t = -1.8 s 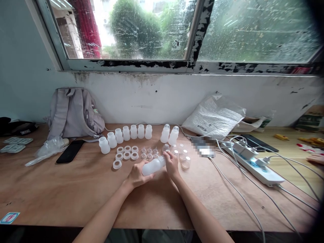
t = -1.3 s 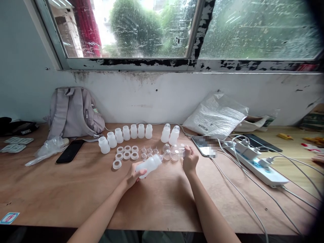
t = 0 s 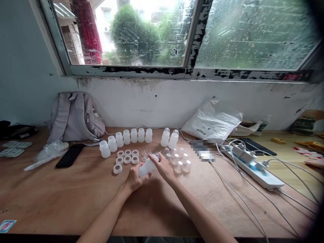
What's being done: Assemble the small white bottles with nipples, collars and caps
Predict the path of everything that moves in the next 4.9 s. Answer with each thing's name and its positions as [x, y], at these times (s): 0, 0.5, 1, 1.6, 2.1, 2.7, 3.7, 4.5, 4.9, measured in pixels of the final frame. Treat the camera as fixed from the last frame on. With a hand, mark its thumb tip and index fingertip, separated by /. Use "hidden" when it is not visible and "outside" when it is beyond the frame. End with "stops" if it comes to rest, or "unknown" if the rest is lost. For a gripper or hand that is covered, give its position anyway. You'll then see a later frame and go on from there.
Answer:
white plastic bottle: [146, 169] [149, 172] [145, 170] [146, 169] [146, 170] [141, 157] [156, 145] [157, 138] [156, 138]
white screw collar: [153, 161] [157, 164] [154, 160] [155, 160] [156, 159] [151, 161] [153, 174] [152, 174] [148, 171]
clear silicone nipple: [157, 157] [161, 160] [158, 156] [160, 156] [161, 156] [154, 159] [153, 172] [153, 173] [149, 168]
left hand: [150, 175]/[148, 169] [151, 173]/[149, 179] [141, 164]/[151, 177] [141, 164]/[151, 174] [142, 166]/[151, 175] [136, 157]/[147, 162] [147, 169]/[146, 164] [155, 179]/[153, 171] [151, 173]/[150, 166]
right hand: [151, 156]/[156, 161] [156, 156]/[158, 162] [155, 157]/[154, 157] [162, 152]/[162, 156] [162, 154]/[161, 153] [156, 159]/[157, 160] [161, 146]/[160, 147] [160, 134]/[158, 135] [158, 133]/[157, 134]

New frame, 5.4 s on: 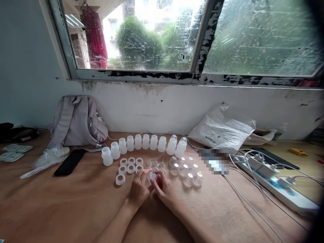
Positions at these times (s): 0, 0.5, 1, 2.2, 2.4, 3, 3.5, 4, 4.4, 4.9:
white plastic bottle: [172, 148] [172, 148] [172, 148] [172, 148] [172, 148] [172, 148] [172, 147] [156, 181] [157, 186] [158, 188]
clear dome cap: [174, 138] [174, 138] [174, 138] [174, 138] [174, 138] [174, 138] [175, 139] [172, 174] [172, 179] [173, 182]
white screw collar: [151, 178] [152, 182] [149, 182] [131, 176] stops
white screw collar: [173, 142] [173, 142] [173, 142] [173, 142] [173, 142] [173, 142] [170, 156] [166, 176] [166, 181] [168, 184]
left hand: [154, 179]/[153, 170] [154, 185]/[154, 174] [151, 181]/[150, 176] [140, 176]/[135, 167] [145, 177]/[143, 172] [152, 185]/[154, 186] [152, 183]/[153, 184] [160, 191]/[154, 171] [158, 192]/[159, 177] [160, 197]/[161, 178]
right hand: [153, 177]/[154, 174] [151, 184]/[156, 184] [153, 181]/[157, 182] [159, 180]/[160, 177] [160, 179]/[160, 177] [167, 161]/[166, 156] [173, 139]/[174, 136] [175, 168]/[172, 167] [167, 170]/[169, 180] [170, 172]/[174, 183]

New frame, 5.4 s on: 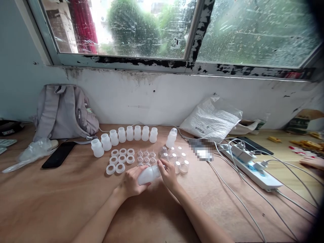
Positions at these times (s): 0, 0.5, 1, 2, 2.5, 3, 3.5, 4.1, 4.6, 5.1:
white plastic bottle: [146, 176] [146, 176] [146, 176] [144, 182] [139, 176] [139, 176] [145, 181] [147, 180] [146, 182] [143, 187]
clear dome cap: [160, 170] [161, 170] [161, 170] [165, 171] [174, 160] [167, 165] stops
white screw collar: [156, 172] [156, 172] [155, 172] [157, 173] [149, 165] [149, 164] [156, 168] [158, 168] [156, 166] [154, 163]
clear silicone nipple: hidden hidden hidden [163, 170] [154, 161] [154, 159] [160, 164] [162, 165] [160, 163] [158, 160]
left hand: [148, 183]/[149, 167] [148, 183]/[149, 167] [147, 182]/[147, 168] [144, 178]/[150, 181] [140, 171]/[145, 174] [140, 171]/[145, 174] [150, 179]/[152, 177] [152, 178]/[154, 179] [149, 181]/[153, 182] [142, 176]/[153, 185]
right hand: [158, 161]/[162, 170] [158, 161]/[162, 170] [158, 162]/[160, 171] [171, 161]/[168, 166] [169, 158]/[170, 152] [171, 167]/[170, 156] [154, 165]/[155, 166] [153, 163]/[155, 168] unknown

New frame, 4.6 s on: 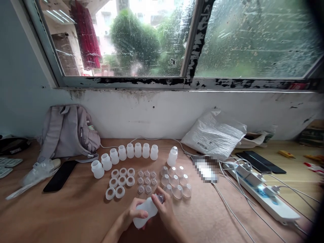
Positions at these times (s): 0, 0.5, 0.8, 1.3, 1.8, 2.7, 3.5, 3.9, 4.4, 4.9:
white plastic bottle: [145, 211] [142, 216] [139, 207] [140, 206] [141, 206] [142, 206] [138, 186] [143, 192] [162, 160] [162, 154]
white screw collar: [154, 196] [152, 194] [150, 192] [151, 194] [153, 193] [153, 192] [147, 202] stops
clear silicone nipple: [159, 192] [157, 190] [155, 189] [156, 190] [157, 188] [158, 188] [147, 199] stops
left hand: [148, 214]/[152, 213] [140, 206]/[153, 215] [136, 197]/[149, 207] [137, 196]/[148, 206] [139, 196]/[150, 205] [139, 192]/[150, 206] [137, 190]/[137, 180] [143, 198]/[143, 184] [146, 202]/[146, 189] [148, 206]/[150, 197]

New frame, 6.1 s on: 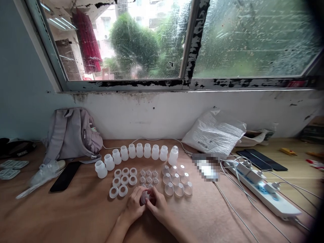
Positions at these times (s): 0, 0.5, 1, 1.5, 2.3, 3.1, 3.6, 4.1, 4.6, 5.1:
white screw collar: [145, 198] [145, 196] [145, 196] [146, 200] [146, 203] [140, 197] [134, 192] [135, 190] [134, 190] [132, 190]
clear silicone nipple: [146, 196] [146, 195] [147, 195] [148, 199] [150, 201] [157, 192] [156, 191] [157, 188] stops
left hand: [145, 200]/[150, 191] [146, 200]/[149, 190] [146, 199]/[149, 191] [149, 204]/[150, 192] [149, 208]/[150, 199] [143, 203]/[143, 194] [136, 194]/[137, 189] [136, 193]/[139, 187] [138, 195]/[141, 188] [138, 193]/[139, 183]
right hand: [148, 199]/[149, 198] [148, 199]/[147, 195] [149, 199]/[149, 197] [153, 204]/[149, 199] [155, 205]/[152, 201] [160, 197]/[155, 195] [158, 194]/[154, 192] [160, 192]/[155, 188] [160, 188]/[155, 185] [164, 183]/[160, 175]

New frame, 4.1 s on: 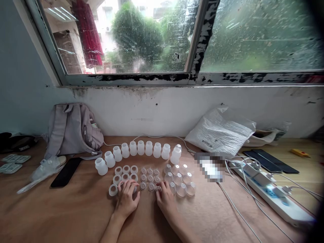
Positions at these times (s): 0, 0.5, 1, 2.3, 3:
white plastic bottle: [176, 156] [176, 156] [176, 156] [146, 200] [150, 207]
clear dome cap: [178, 148] [178, 148] [178, 148] [164, 195] [170, 200]
white screw collar: [177, 151] [177, 151] [177, 151] [157, 197] [164, 202]
clear silicone nipple: hidden hidden hidden [164, 195] [169, 200]
left hand: [136, 192]/[139, 187] [139, 194]/[141, 187] [138, 192]/[140, 182] [147, 208]/[146, 191] [151, 201]/[154, 210]
right hand: [161, 191]/[156, 187] [161, 188]/[156, 184] [165, 183]/[162, 175] [159, 191]/[161, 192] [171, 191]/[169, 199]

